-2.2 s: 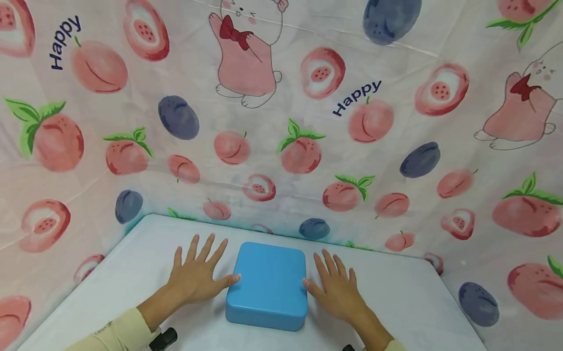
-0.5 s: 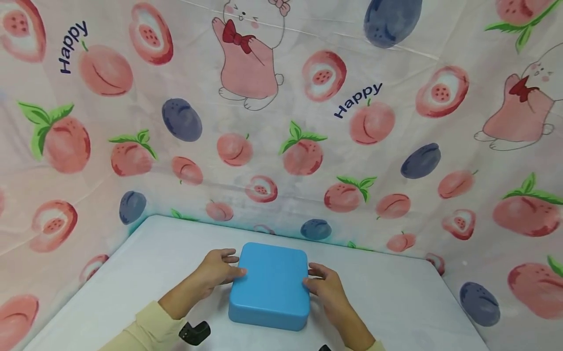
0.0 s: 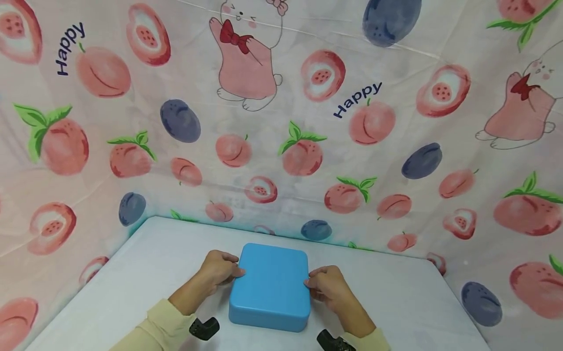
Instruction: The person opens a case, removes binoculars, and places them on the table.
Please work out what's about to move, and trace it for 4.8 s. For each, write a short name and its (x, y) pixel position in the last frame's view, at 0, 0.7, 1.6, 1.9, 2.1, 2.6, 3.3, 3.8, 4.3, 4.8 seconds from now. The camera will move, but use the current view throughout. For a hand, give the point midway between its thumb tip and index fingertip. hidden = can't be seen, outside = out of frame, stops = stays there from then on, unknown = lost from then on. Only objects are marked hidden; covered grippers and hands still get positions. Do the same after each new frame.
blue square lid: (271, 279) (271, 279) (268, 271) (260, 269) (253, 267) (231, 265) (203, 265) (197, 263) (191, 260) (186, 260)
left hand: (243, 266) (243, 267) (240, 254) (232, 252) (224, 252) (201, 250) (172, 249) (167, 246) (160, 240) (158, 241)
right hand: (308, 277) (306, 280) (307, 262) (300, 261) (293, 259) (273, 255) (248, 254) (242, 252) (236, 248) (232, 249)

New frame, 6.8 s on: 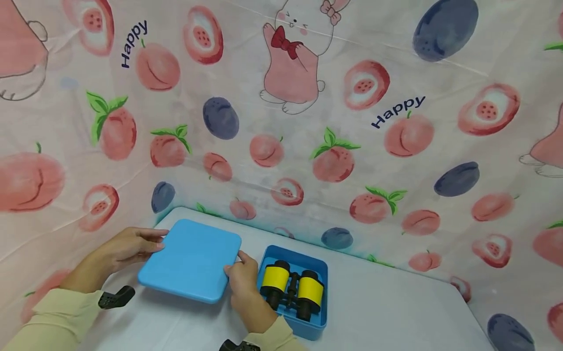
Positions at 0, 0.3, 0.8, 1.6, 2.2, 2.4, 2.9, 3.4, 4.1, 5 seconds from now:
blue square lid: (192, 260) (192, 262) (193, 263) (193, 266) (189, 269) (189, 269) (189, 270) stops
right hand: (235, 258) (236, 257) (235, 262) (235, 264) (231, 264) (230, 265) (233, 268) (234, 267) (232, 269) (233, 256)

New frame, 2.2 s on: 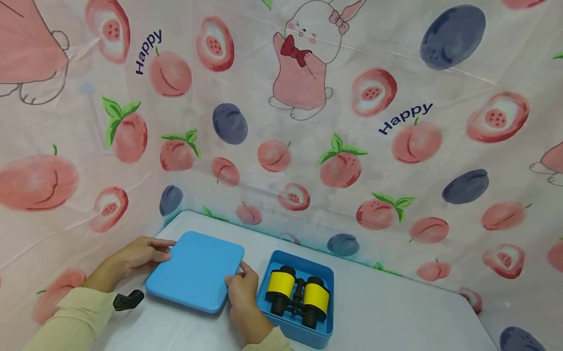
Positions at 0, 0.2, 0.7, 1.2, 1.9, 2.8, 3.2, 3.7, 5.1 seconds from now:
left hand: (176, 250) (175, 250) (177, 251) (178, 249) (176, 253) (182, 244) (211, 247) (252, 254) (268, 276)
right hand: (237, 268) (236, 269) (239, 272) (240, 271) (238, 273) (239, 259) (257, 255) (295, 261) (293, 293)

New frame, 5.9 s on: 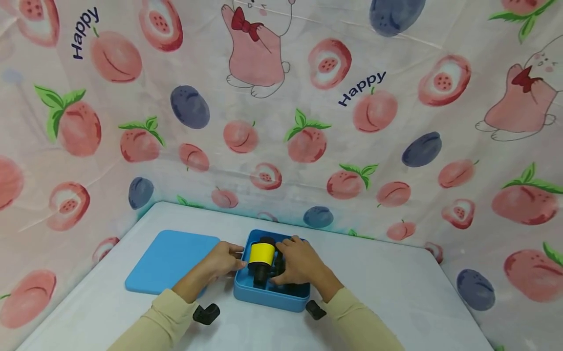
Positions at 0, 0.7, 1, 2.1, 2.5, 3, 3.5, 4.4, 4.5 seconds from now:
yellow and black binoculars: (279, 262) (284, 257) (289, 257) (310, 253) (315, 252) (318, 252) (326, 254) (337, 261) (338, 261)
right hand: (274, 262) (280, 256) (284, 255) (306, 252) (311, 252) (315, 251) (322, 253) (332, 260) (333, 261)

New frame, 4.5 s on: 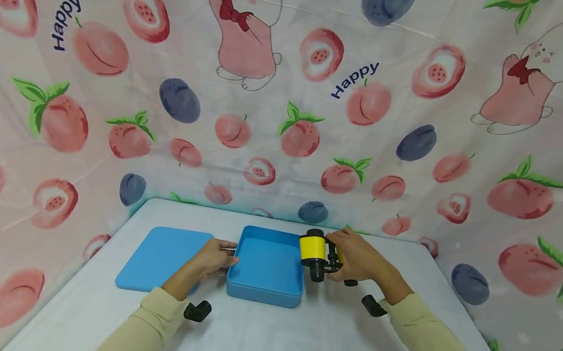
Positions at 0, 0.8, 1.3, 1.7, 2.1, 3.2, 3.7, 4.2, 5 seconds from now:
yellow and black binoculars: (332, 256) (341, 257) (346, 260) (349, 261) (351, 263) (358, 267) (357, 268) (358, 270) (357, 274)
right hand: (327, 256) (338, 257) (343, 260) (344, 261) (348, 262) (354, 267) (353, 268) (354, 270) (352, 274)

